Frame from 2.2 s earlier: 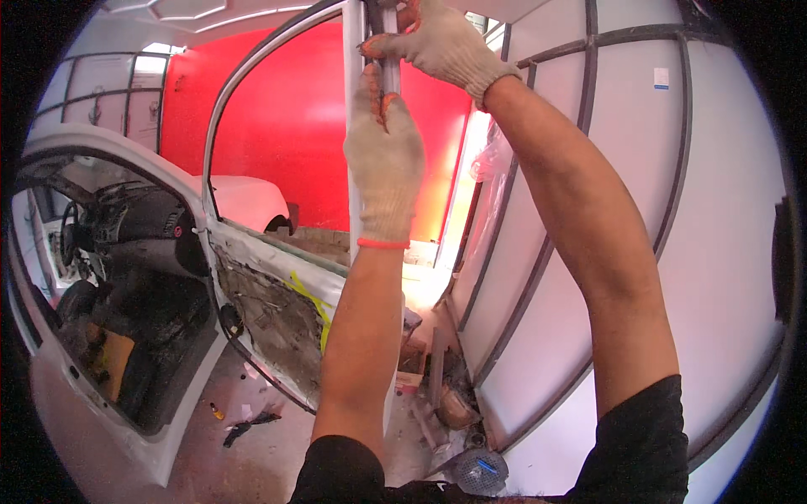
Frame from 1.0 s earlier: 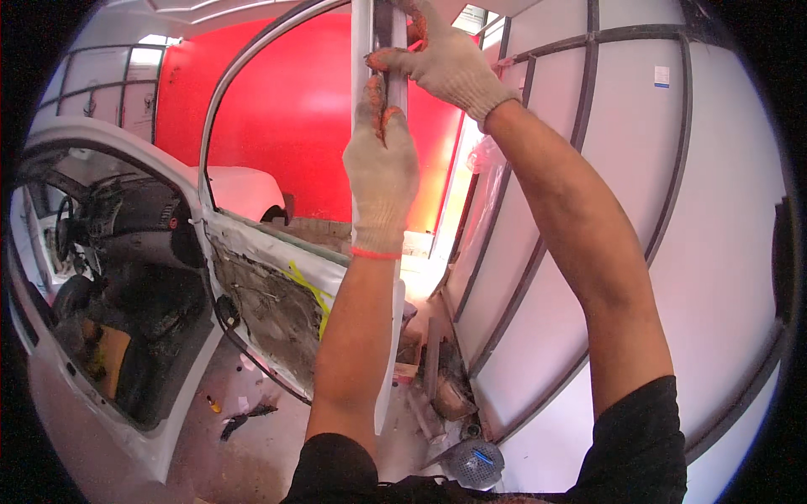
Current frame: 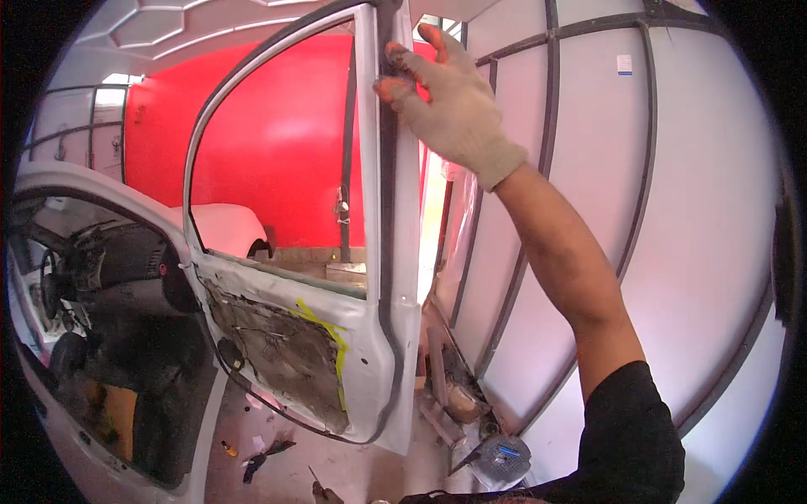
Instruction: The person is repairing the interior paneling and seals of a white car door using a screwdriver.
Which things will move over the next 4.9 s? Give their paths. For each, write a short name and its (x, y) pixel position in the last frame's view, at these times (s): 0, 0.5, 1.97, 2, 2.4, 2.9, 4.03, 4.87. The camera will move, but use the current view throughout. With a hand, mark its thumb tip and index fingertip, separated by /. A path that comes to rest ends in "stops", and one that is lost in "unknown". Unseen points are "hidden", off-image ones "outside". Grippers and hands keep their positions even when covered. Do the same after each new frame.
small thin screwdriver: (315, 480) hidden hidden hidden hidden hidden hidden outside
left hand: (327, 492)/(317, 487) outside outside outside outside outside outside outside
right hand: (385, 88)/(398, 48) (395, 24)/outside (397, 51)/outside (398, 50)/outside (398, 59)/outside (405, 61)/outside (399, 70)/outside unknown

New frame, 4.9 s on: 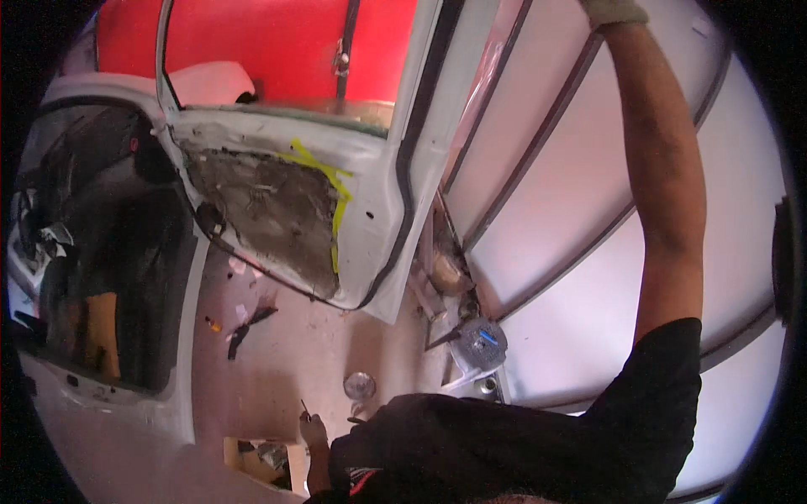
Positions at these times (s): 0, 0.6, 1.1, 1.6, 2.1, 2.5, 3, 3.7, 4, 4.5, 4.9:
small thin screwdriver: (305, 411) (281, 436) (317, 454) (292, 414) (229, 404) (231, 394) (191, 354) (152, 302) (163, 308) (189, 322) (221, 337)
left hand: (310, 414)/(302, 411) (302, 433)/(296, 432) (326, 456)/(316, 456) (297, 418)/(288, 414) (237, 403)/(235, 403) (235, 411)/(230, 408) (159, 316)/(159, 313) (167, 306)/(166, 308) (172, 317)/(172, 319) (159, 291)/(157, 290) (222, 336)/(227, 339)

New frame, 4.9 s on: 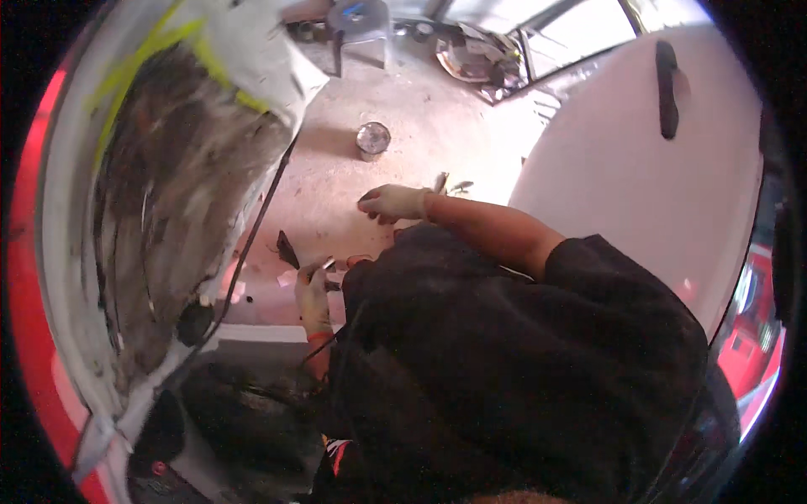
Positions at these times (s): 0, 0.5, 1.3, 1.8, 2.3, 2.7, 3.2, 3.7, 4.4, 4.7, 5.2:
small thin screwdriver: (323, 267) (318, 191) (369, 238) (381, 248) (378, 239) hidden hidden hidden (289, 366) (286, 374) (286, 374)
black-handled screwdriver: (462, 186) (462, 186) (462, 186) (458, 190) (437, 202) (378, 177) (356, 194) (329, 216) (276, 239) (255, 278) (225, 343)
left hand: (322, 266)/(324, 260) (330, 193)/(329, 192) (377, 232)/(377, 237) (390, 236)/(387, 244) (389, 233)/(386, 236) (359, 211)/(357, 201) (352, 197)/(352, 188) (335, 217)/(332, 219) (286, 356)/(285, 349) (266, 364)/(269, 358) (234, 361)/(226, 344)
right hand: (358, 203)/(362, 210) (392, 167)/(389, 182) (439, 199)/(441, 208) (415, 195)/(419, 195) (435, 207)/(435, 210) (366, 201)/(371, 208) (347, 178)/(356, 184) (315, 214)/(326, 215) (255, 257)/(261, 250) (249, 298)/(247, 290) (211, 330)/(215, 325)

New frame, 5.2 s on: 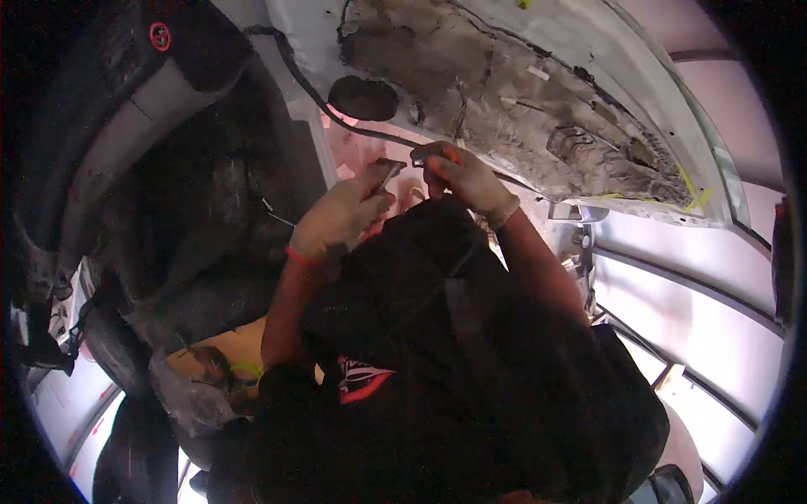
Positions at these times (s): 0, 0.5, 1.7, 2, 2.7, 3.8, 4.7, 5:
white car door: (561, 76) (561, 76) (561, 76) (561, 76) (561, 76) (534, 50) (509, 48) (503, 55)
black-handled screwdriver: (396, 170) (426, 192) (425, 171) (423, 157) (298, 129) (266, 62) (265, 70) (256, 79)
left hand: (395, 192)/(395, 171) (433, 203)/(429, 181) (418, 190)/(421, 162) (407, 180)/(414, 150) (291, 119)/(297, 115) (258, 63)/(266, 62) (285, 71)/(270, 65) (250, 91)/(262, 79)
right hand: (428, 158)/(416, 156) (459, 169)/(452, 171) (470, 154)/(473, 149) (496, 106)/(480, 107) (660, 34)/(657, 11) outside (719, 104)/(730, 106) (708, 116)/(710, 115)

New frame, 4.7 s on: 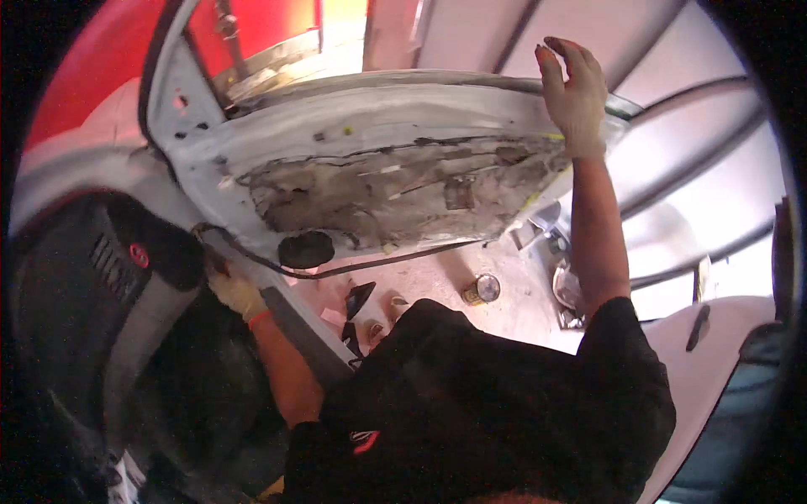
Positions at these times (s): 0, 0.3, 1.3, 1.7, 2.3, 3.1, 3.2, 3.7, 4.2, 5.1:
white car door: (385, 145) (387, 152) (405, 151) (395, 163) (397, 165) (399, 160) (399, 159) (401, 157) (394, 158) (388, 168)
black-handled screwdriver: (212, 257) (209, 267) (207, 233) (211, 226) (216, 224) (218, 225) (216, 225) (218, 226) (217, 228) (221, 216)
left hand: (228, 253)/(215, 252) (209, 278)/(214, 265) (216, 230)/(208, 233) (211, 224)/(210, 223) (213, 232)/(213, 222) (211, 232)/(216, 222) (212, 231)/(216, 224) (213, 241)/(216, 229) (210, 239)/(212, 226) (215, 228)/(218, 218)
right hand: (538, 48)/(549, 38) (545, 67)/(549, 63) (598, 83)/(601, 85) (607, 95)/(606, 94) (614, 101)/(611, 96) (607, 93)/(604, 92) (605, 92)/(604, 92) (610, 95)/(606, 92) (607, 90)/(602, 89) (608, 104)/(603, 101)

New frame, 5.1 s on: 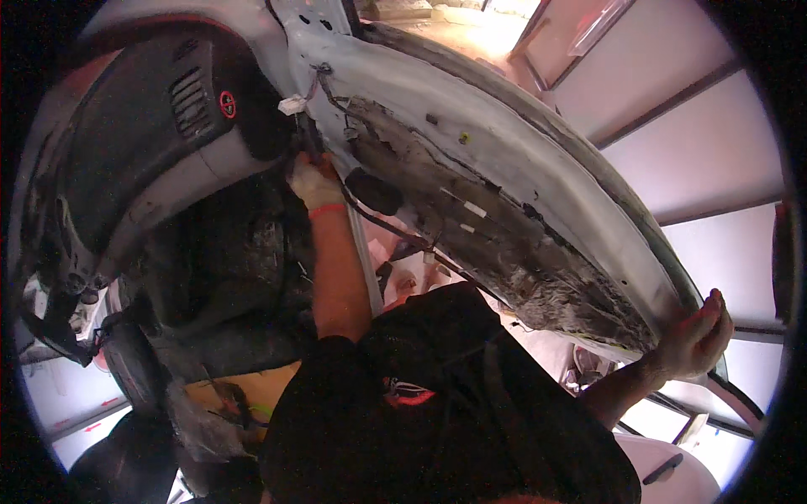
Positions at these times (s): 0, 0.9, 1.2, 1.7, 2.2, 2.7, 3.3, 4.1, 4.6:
left hand: (293, 151)/(301, 141) (306, 147)/(315, 136) (307, 148)/(316, 134) (300, 152)/(309, 143) (298, 151)/(307, 141) (300, 151)/(310, 143) (299, 149)/(313, 139) (298, 146)/(313, 137) (309, 142)/(312, 135)
right hand: (716, 298)/(715, 290) (708, 326)/(713, 312) (711, 322)/(713, 308) stops

